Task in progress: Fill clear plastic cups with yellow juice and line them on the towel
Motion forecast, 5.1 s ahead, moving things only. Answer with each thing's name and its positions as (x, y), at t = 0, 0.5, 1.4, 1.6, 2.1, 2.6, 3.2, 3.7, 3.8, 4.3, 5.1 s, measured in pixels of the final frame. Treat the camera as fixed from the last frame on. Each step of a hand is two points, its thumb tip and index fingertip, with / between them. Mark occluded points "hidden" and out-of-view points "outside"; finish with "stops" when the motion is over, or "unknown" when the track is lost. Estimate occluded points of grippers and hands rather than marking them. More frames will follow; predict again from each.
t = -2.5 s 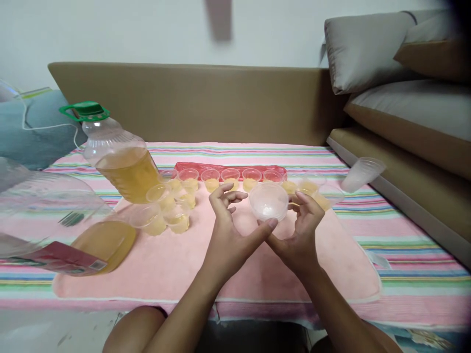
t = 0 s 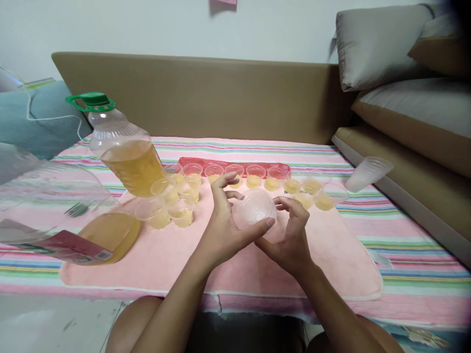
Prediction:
stack of clear plastic cups: (258, 212) (263, 213) (266, 217) (267, 216) (357, 187) (374, 200) (387, 209) (396, 212) stops
single clear plastic cup: hidden hidden (252, 206) (246, 199) (239, 210) (250, 219) (253, 220) (254, 224) stops
left hand: (272, 221)/(237, 178) (268, 219)/(235, 177) (265, 216)/(230, 179) (257, 209)/(217, 171) (250, 218)/(222, 183) (261, 230)/(238, 197) (265, 233)/(241, 200) (222, 203)/(220, 231) (217, 204)/(219, 233) (182, 246)/(190, 282) outside
right hand: (260, 226)/(282, 200) (260, 223)/(282, 198) (259, 223)/(278, 198) (258, 222)/(278, 197) (334, 198)/(406, 190) unknown

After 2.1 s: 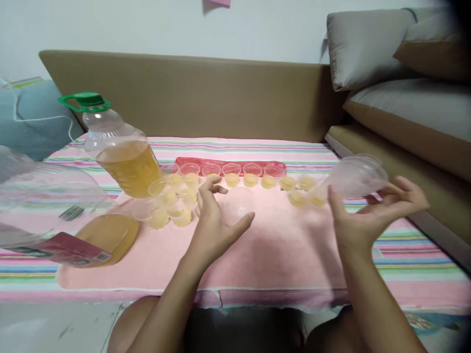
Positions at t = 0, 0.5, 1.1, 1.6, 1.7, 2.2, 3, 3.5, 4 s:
stack of clear plastic cups: (349, 182) (366, 194) (378, 203) (385, 205) stops
single clear plastic cup: (238, 208) (248, 217) (251, 218) (252, 221) stops
left hand: (248, 215)/(220, 182) (259, 227)/(236, 195) (263, 229)/(239, 198) (221, 201)/(219, 228) (217, 202)/(219, 230) (184, 241)/(193, 276) outside outside (3, 244)/outside

